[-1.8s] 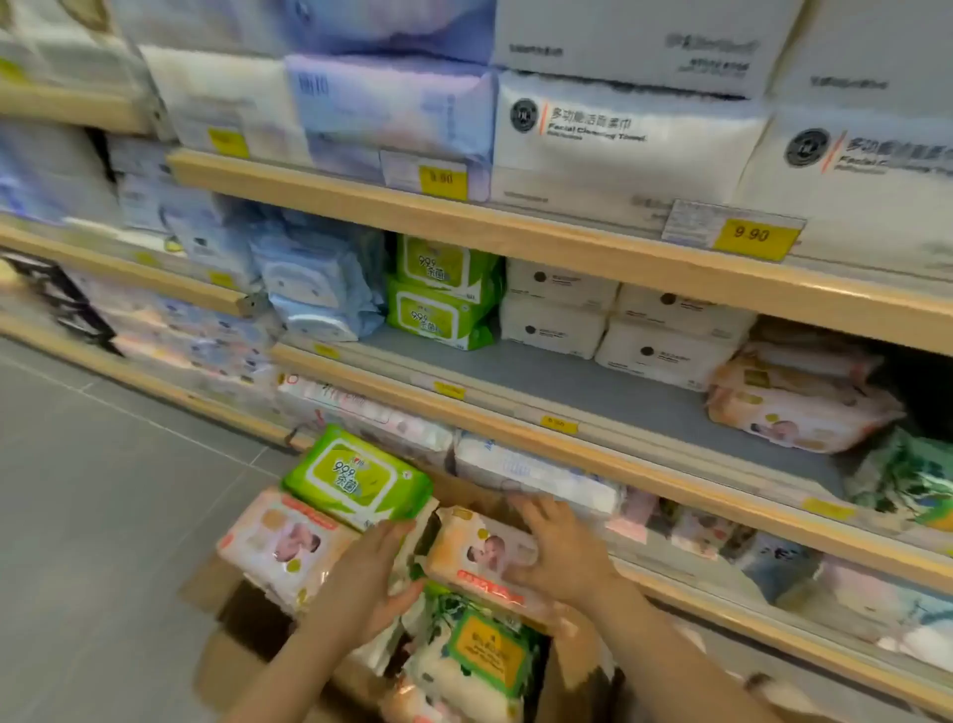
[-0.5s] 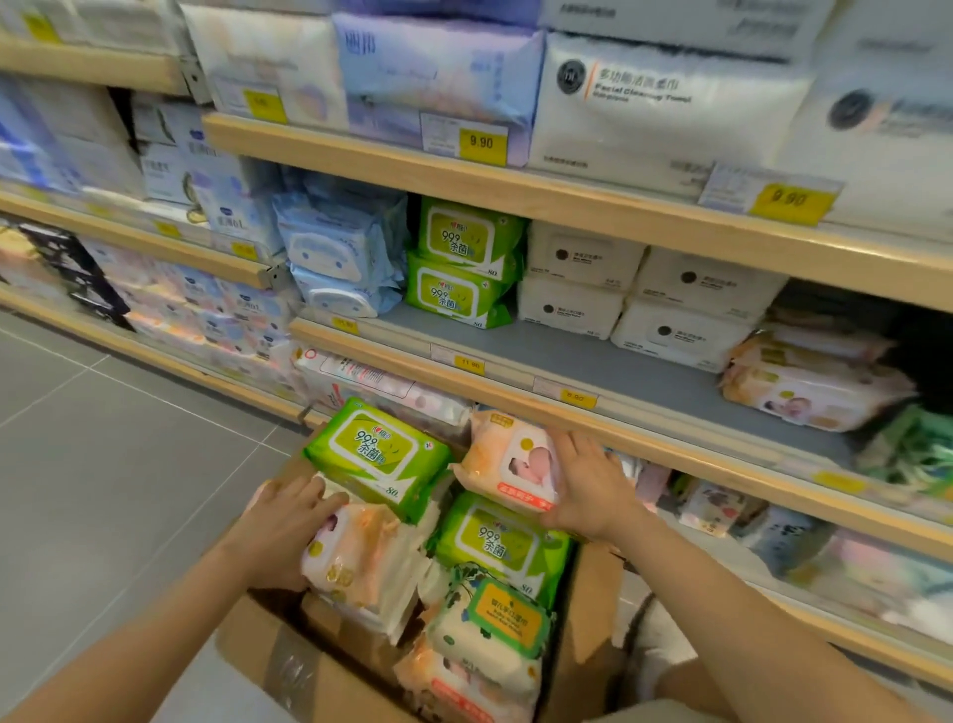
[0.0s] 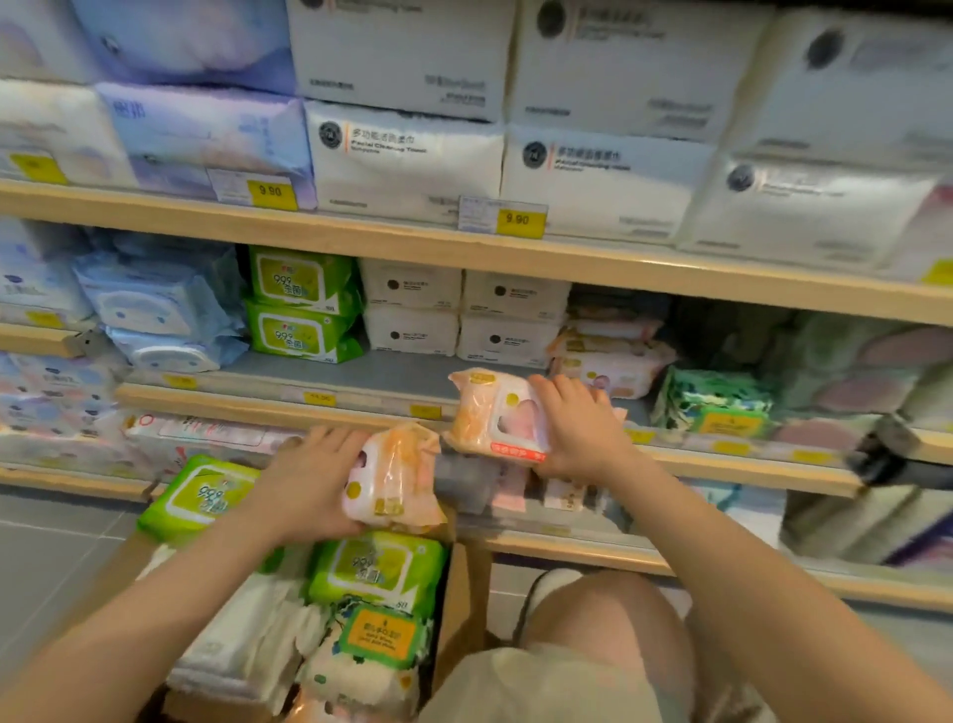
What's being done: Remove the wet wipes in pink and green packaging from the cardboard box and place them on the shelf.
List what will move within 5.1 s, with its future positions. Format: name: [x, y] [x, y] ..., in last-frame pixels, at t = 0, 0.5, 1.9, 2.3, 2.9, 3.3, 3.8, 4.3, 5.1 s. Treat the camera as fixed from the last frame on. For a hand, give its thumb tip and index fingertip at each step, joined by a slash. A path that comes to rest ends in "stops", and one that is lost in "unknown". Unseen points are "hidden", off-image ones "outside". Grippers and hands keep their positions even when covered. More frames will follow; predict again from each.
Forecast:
pink baby wipes pack: [518, 419] [595, 386] [626, 329] [637, 329] stops
pink baby wipes pack: [372, 477] [466, 408] [497, 395] [504, 399] [576, 423] [600, 397] [567, 441] [592, 385] [605, 409]
left hand: [375, 537]/[369, 448] [482, 444]/[475, 381] [512, 421]/[515, 366] [518, 426]/[524, 367] [599, 450]/[589, 382] [618, 423]/[587, 371] [575, 467]/[581, 392] [603, 391]/[607, 355] [624, 379]/[588, 399]
right hand: [523, 464]/[530, 375] [587, 428]/[603, 362] [631, 361]/[636, 317] [572, 377]/[596, 358] [602, 436]/[617, 325] [602, 455]/[625, 389] [584, 462]/[587, 393] [698, 429]/[714, 379] [686, 377]/[689, 348]

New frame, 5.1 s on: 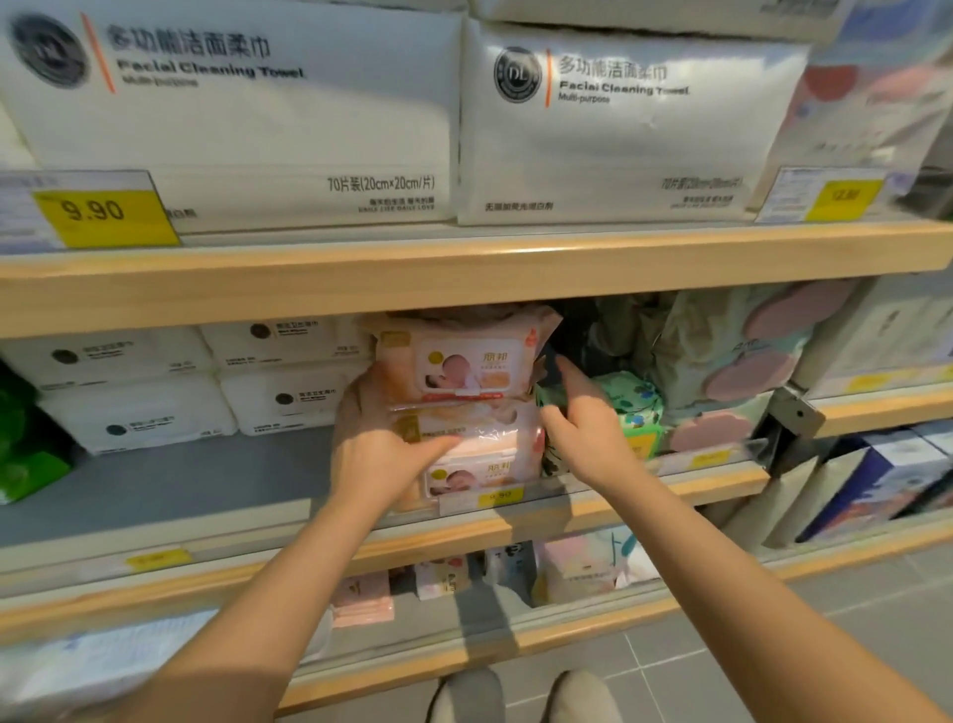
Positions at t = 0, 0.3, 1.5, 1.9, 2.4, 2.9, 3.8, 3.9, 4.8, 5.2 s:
green leaf-print wipes pack with yellow lid: hidden hidden outside outside outside outside [87, 717] [163, 688] [639, 445] [606, 373]
left hand: [459, 430]/[412, 476] [457, 431]/[404, 391] outside outside outside outside outside/[64, 606] [119, 722]/[118, 593] [471, 457]/[480, 414] [487, 484]/[485, 437]
right hand: [540, 407]/[540, 359] [486, 391]/[495, 337] [36, 690]/[73, 592] outside outside outside outside/[271, 593] [242, 715]/[299, 586] [657, 487]/[644, 378] [619, 388]/[601, 315]

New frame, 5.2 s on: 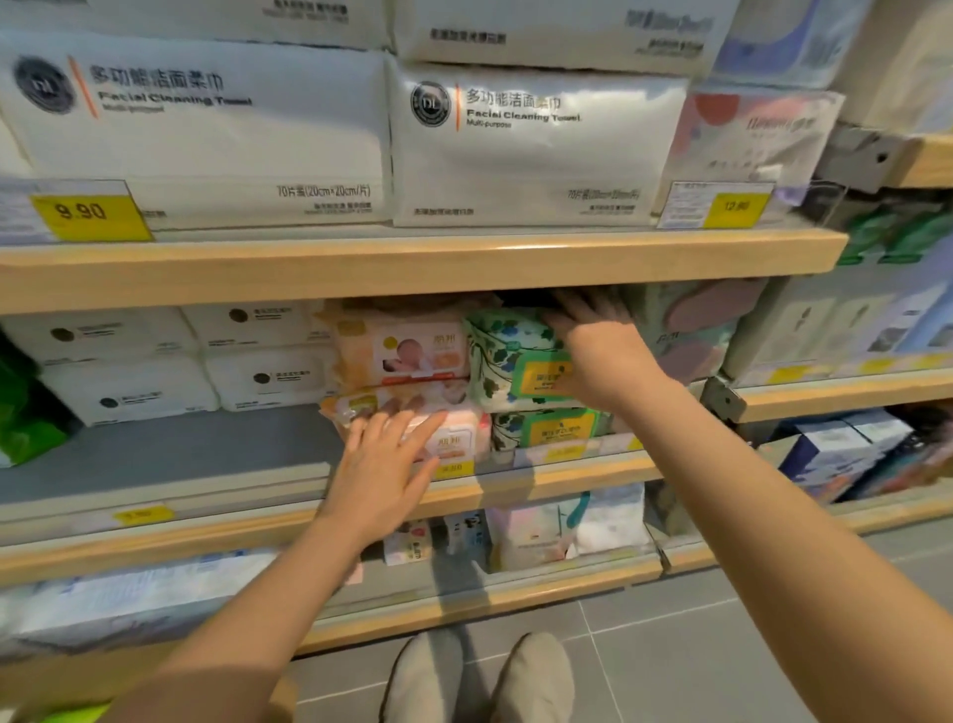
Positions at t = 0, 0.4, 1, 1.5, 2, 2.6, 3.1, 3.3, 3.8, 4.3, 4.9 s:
bright green 99.9 wipes pack: outside outside outside outside outside outside outside [97, 712] [10, 504] [43, 448] [11, 470]
left hand: [435, 454]/[439, 413] [435, 456]/[438, 412] [398, 442]/[398, 395] outside outside outside outside outside outside outside outside
right hand: [555, 372]/[543, 306] [499, 389]/[527, 320] [484, 380]/[526, 312] [108, 571]/[113, 498] outside outside/[147, 707] outside/[99, 693] outside/[66, 652] outside [87, 489]/outside outside

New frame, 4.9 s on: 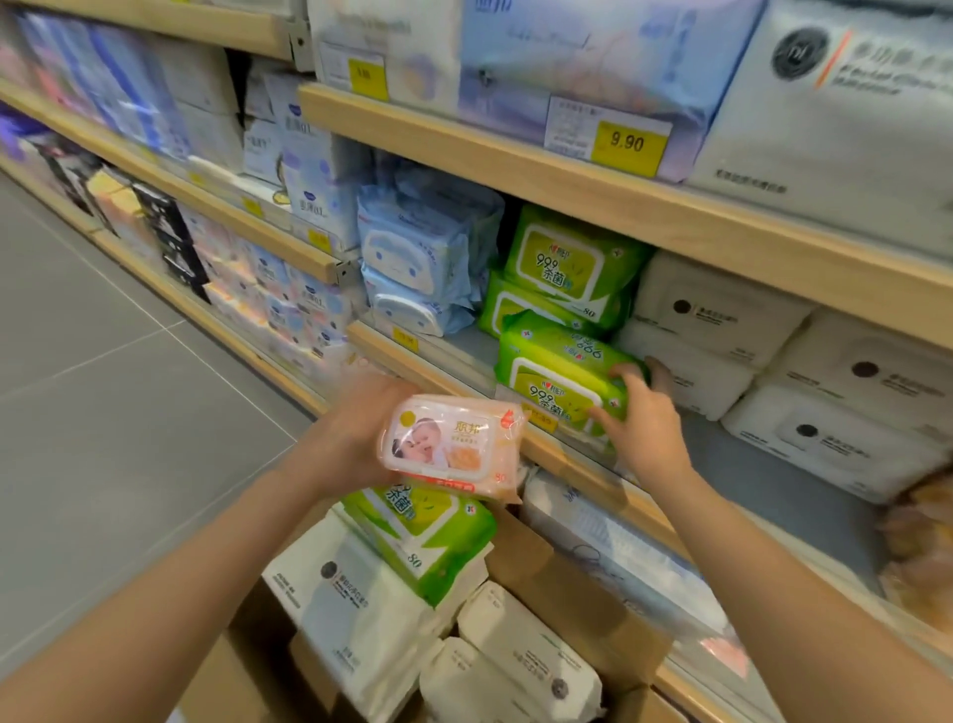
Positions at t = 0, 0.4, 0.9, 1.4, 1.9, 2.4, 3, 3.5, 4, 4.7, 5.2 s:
pink baby wipes pack: [451, 444] [421, 417] [507, 457] [769, 577] outside outside outside outside outside outside outside
bright green 99.9 wipes pack: [563, 382] [514, 346] stops
left hand: [424, 476]/[420, 393] [397, 446]/[388, 371] [484, 491]/[481, 395] [748, 632]/[727, 438] outside/[913, 602] outside outside outside outside/[947, 506] outside outside
right hand: [593, 408]/[610, 373] [541, 366]/[548, 339] [549, 438]/[574, 378] [873, 657]/[878, 590] outside outside outside outside outside outside outside

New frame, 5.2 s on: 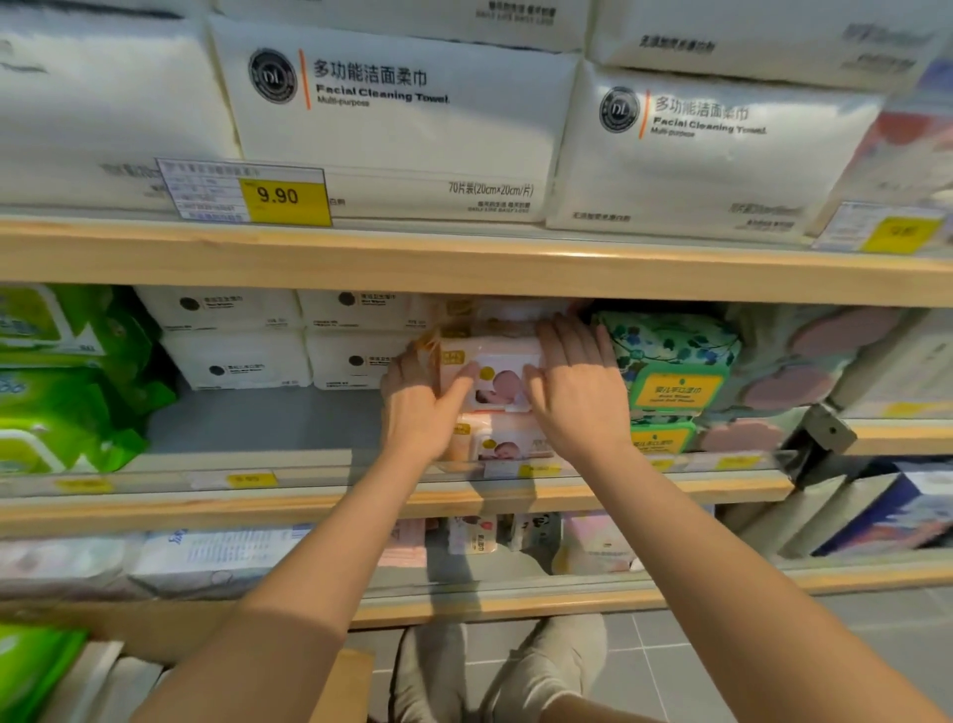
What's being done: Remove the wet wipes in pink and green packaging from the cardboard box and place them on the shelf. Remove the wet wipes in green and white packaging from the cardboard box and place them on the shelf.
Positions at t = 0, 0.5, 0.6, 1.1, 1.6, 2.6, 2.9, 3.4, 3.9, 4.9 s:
bright green 99.9 wipes pack: [33, 668] [33, 668] [33, 668] [33, 668] [33, 668] [24, 654] [76, 650] [104, 648] [181, 606] [181, 609]
left hand: [470, 367]/[430, 364] [538, 398]/[516, 398] [539, 402]/[517, 403] [534, 373]/[491, 338] [48, 636]/[22, 612] outside outside outside outside outside
right hand: [534, 368]/[549, 367] [614, 375]/[623, 341] [611, 376]/[621, 343] [572, 377]/[585, 340] [223, 505]/[239, 441] outside outside outside [77, 721]/[128, 583] [117, 699]/[157, 583]

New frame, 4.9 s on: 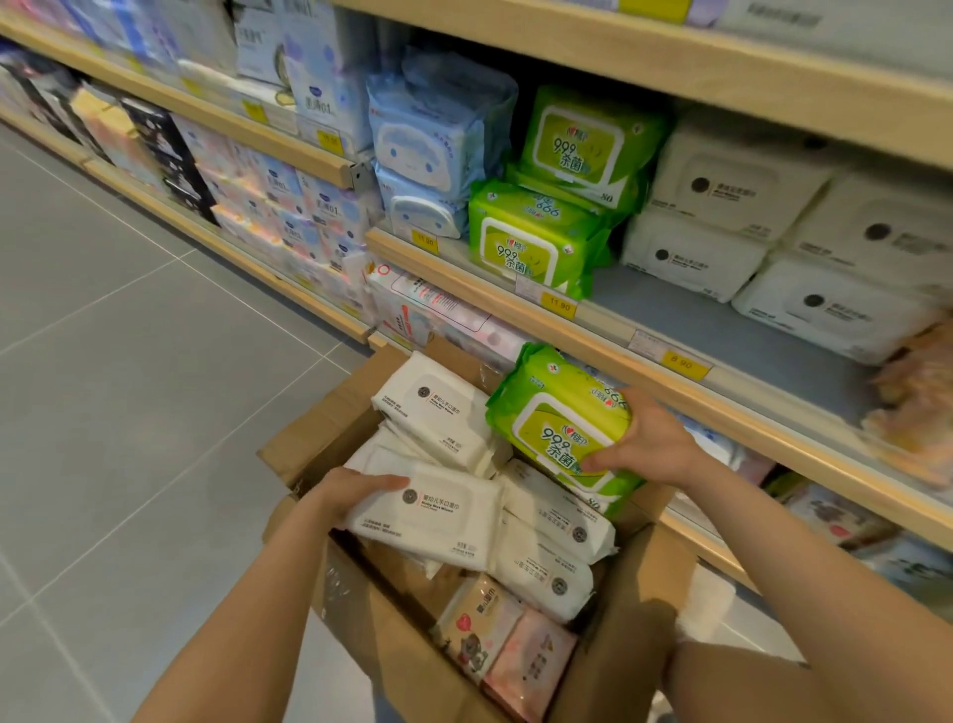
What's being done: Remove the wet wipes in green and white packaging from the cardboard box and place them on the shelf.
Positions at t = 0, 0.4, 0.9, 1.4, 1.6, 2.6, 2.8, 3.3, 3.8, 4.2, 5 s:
bright green 99.9 wipes pack: [569, 428] [578, 427] [597, 397] [593, 206] [579, 198] [556, 168] [555, 170] [544, 174] stops
white wipes pack: [427, 508] [459, 518] [458, 514] [447, 334] [459, 320] [446, 318] [447, 322] [513, 340] [689, 346] [832, 299] [840, 328]
left hand: [407, 487]/[380, 491] [456, 480]/[414, 478] [446, 478]/[415, 459] [408, 306]/[395, 298] [420, 295]/[409, 288] [410, 297]/[402, 291] [410, 299]/[400, 293] [486, 313]/[465, 304] [633, 313]/[616, 284] [667, 359]/[679, 327] [824, 367]/[872, 297]
right hand: [578, 467]/[602, 404] [589, 469]/[615, 404] [606, 447]/[640, 376] [591, 245]/[655, 156] [575, 224]/[620, 155] [553, 173]/[631, 157] [554, 181]/[633, 158] [538, 307]/[564, 240] [689, 378]/[693, 300] [815, 332]/[857, 236] outside

